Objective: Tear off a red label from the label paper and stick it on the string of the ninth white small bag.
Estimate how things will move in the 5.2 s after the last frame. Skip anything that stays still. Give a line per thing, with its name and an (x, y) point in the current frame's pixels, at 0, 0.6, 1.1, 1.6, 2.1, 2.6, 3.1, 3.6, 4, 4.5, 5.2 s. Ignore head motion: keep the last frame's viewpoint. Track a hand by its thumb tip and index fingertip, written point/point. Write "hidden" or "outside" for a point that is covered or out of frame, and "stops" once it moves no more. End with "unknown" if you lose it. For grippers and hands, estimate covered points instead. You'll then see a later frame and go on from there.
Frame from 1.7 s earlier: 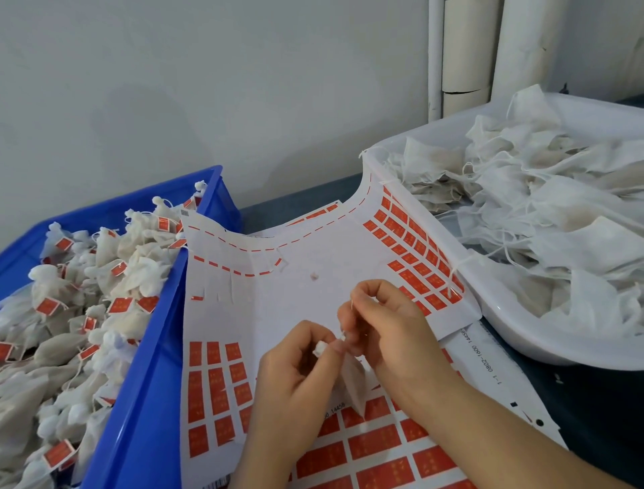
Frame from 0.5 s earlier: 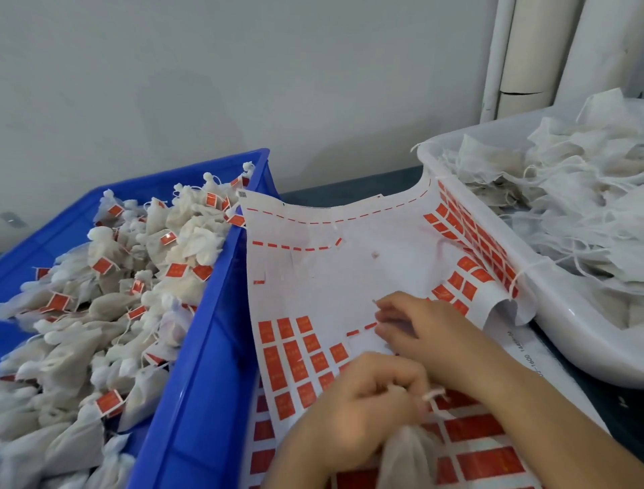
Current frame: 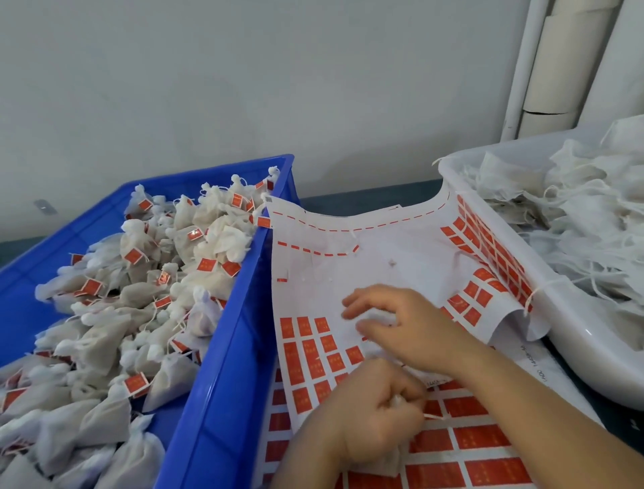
small white drawstring bag: (387, 449) (392, 460) (391, 462) (390, 463) (392, 463) (393, 465) (393, 466) (395, 462) (406, 440) (381, 355) (382, 365)
red label: (357, 359) (355, 358) (355, 359) (355, 359) (355, 358) (356, 358) (358, 357) (369, 346) (382, 299) (423, 275) (430, 293)
left hand: (415, 406)/(410, 437) (425, 420)/(420, 451) (423, 415)/(417, 441) (422, 415)/(417, 444) (425, 416)/(420, 446) (426, 415)/(425, 447) (428, 415)/(419, 440) (427, 415)/(419, 442) (434, 391)/(433, 420) (369, 310)/(380, 312) (362, 319)/(355, 320)
right hand: (352, 319)/(336, 314) (344, 357)/(338, 335) (345, 359)/(336, 341) (345, 354)/(343, 347) (345, 350)/(346, 342) (347, 350)/(341, 330) (346, 344)/(350, 343) (358, 321)/(360, 332) (386, 288)/(382, 286) (431, 264)/(419, 250) (418, 290)/(412, 288)

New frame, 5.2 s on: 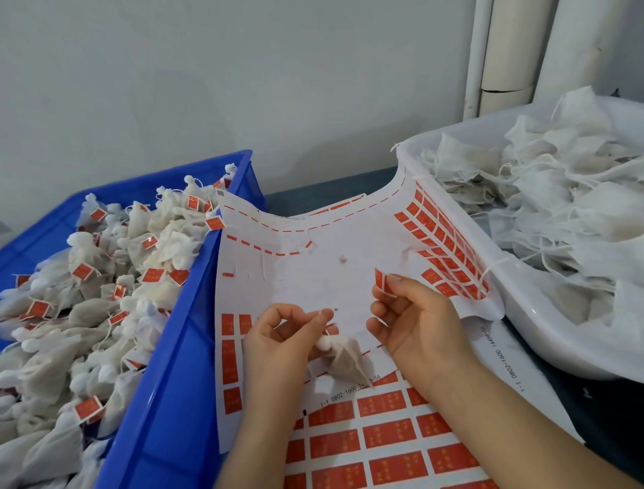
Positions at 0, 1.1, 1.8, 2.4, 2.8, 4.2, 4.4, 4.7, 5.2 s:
small white drawstring bag: (345, 360) (345, 358) (343, 366) (345, 367) (351, 361) (352, 363) (353, 363) (352, 365) (353, 373)
red label: (383, 282) (382, 286) (339, 331) (338, 336) (351, 308) (347, 306) (344, 306) (335, 310) (338, 316)
left hand: (323, 315)/(315, 316) (318, 321)/(306, 321) (321, 308)/(290, 319) (318, 308)/(310, 286) (343, 319)/(337, 289) (346, 322)/(349, 315) (340, 321)/(350, 307) (341, 309)/(347, 315) (339, 319)/(355, 320)
right hand: (376, 279)/(369, 279) (382, 281)/(370, 283) (342, 307)/(339, 323) (340, 308)/(339, 325) (358, 293)/(354, 305) (341, 302)/(347, 299) (338, 304)/(344, 300) (340, 305)/(339, 305) (344, 306)/(338, 313)

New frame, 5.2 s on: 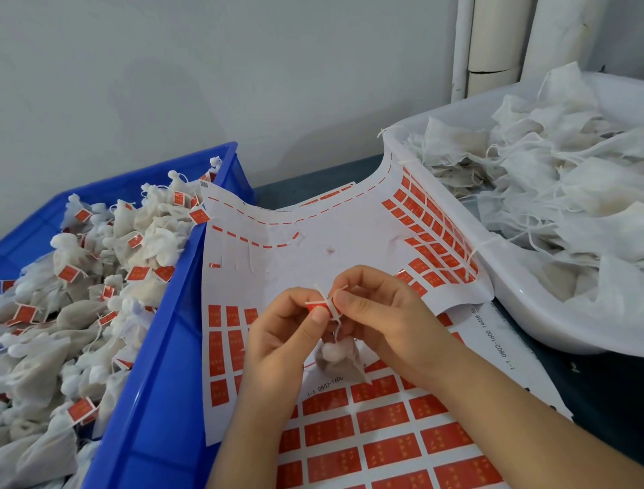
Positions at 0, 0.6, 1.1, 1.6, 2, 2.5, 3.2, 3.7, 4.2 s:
small white drawstring bag: (342, 360) (338, 361) (339, 368) (341, 382) (343, 367) stops
left hand: (326, 307)/(342, 307) (331, 319)/(341, 307) (351, 316)/(346, 303) (352, 319)/(340, 290) (330, 310)/(328, 285) (329, 309)/(335, 299) (325, 306)/(326, 292) (324, 304)/(328, 292) (319, 299)/(323, 293)
right hand: (332, 294)/(325, 301) (333, 301)/(322, 301) (335, 313)/(319, 297) (328, 321)/(326, 324) (338, 299)/(319, 286) (326, 294)/(329, 297) (327, 298)/(328, 297) (329, 298)/(328, 298) (323, 300)/(324, 292)

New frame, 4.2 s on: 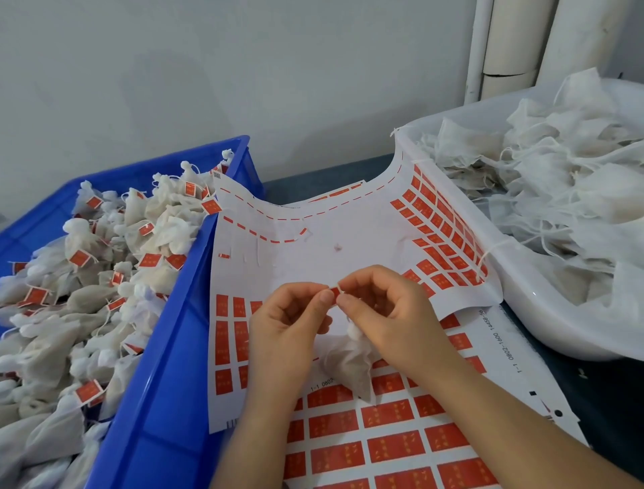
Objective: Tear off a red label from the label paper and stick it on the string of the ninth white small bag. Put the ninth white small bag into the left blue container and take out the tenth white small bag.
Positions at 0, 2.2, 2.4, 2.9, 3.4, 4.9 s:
small white drawstring bag: hidden hidden hidden (498, 211) (534, 151) (362, 334)
left hand: (329, 293)/(333, 287) (328, 298)/(330, 300) (327, 300)/(331, 302) (321, 299)/(325, 301) (325, 296)/(324, 296) (286, 276)/(303, 285)
right hand: (332, 294)/(334, 287) (294, 176)/(293, 166) (479, 201)/(478, 192) (494, 240)/(496, 236) (507, 105)/(498, 103) (344, 285)/(346, 291)

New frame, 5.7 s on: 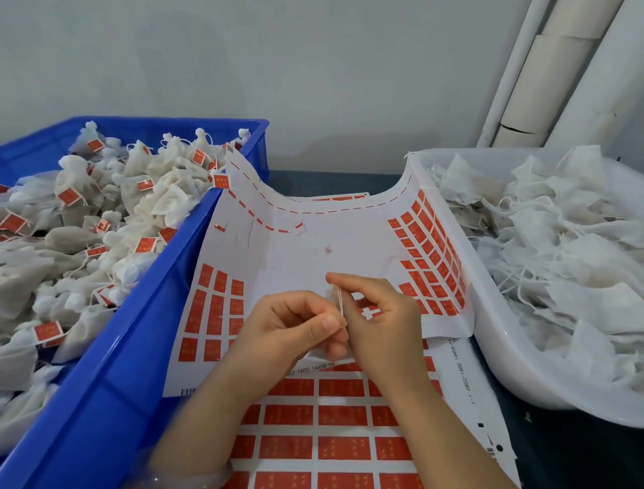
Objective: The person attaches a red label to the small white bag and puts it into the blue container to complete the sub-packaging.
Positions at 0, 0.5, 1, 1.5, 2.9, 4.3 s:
small white drawstring bag: (334, 328) (333, 329) (340, 333) (333, 341) (328, 328) (326, 320)
left hand: (346, 316)/(354, 326) (310, 283)/(314, 258) (315, 275)/(320, 281) (339, 301)/(344, 294) (326, 311)/(322, 300) (319, 297)/(342, 294)
right hand: (336, 287)/(328, 267) (338, 278)/(339, 282) (352, 274)/(353, 281) (336, 286)/(331, 287) (336, 286)/(316, 287) (322, 286)/(315, 290)

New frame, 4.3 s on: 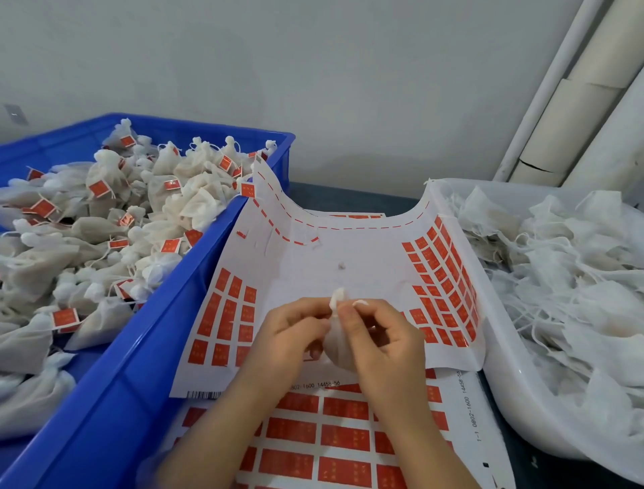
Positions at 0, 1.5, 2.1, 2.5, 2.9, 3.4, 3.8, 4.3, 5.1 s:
small white drawstring bag: (339, 338) (326, 356) (319, 356) (324, 358) (325, 362) (317, 354) (316, 351) (324, 353) (336, 352)
left hand: (333, 313)/(356, 313) (337, 317)/(346, 328) (336, 308)/(344, 322) (335, 308)/(344, 317) (335, 309)/(349, 321) (326, 295)/(340, 310) (327, 294)/(342, 305) (331, 294)/(342, 303) (335, 308)/(345, 302)
right hand: (340, 303)/(332, 307) (327, 318)/(323, 320) (329, 327)/(332, 330) (340, 319)/(341, 323) (334, 315)/(334, 321) (317, 318)/(324, 322) (316, 322)/(316, 319) (319, 312)/(319, 307) (333, 311)/(336, 311)

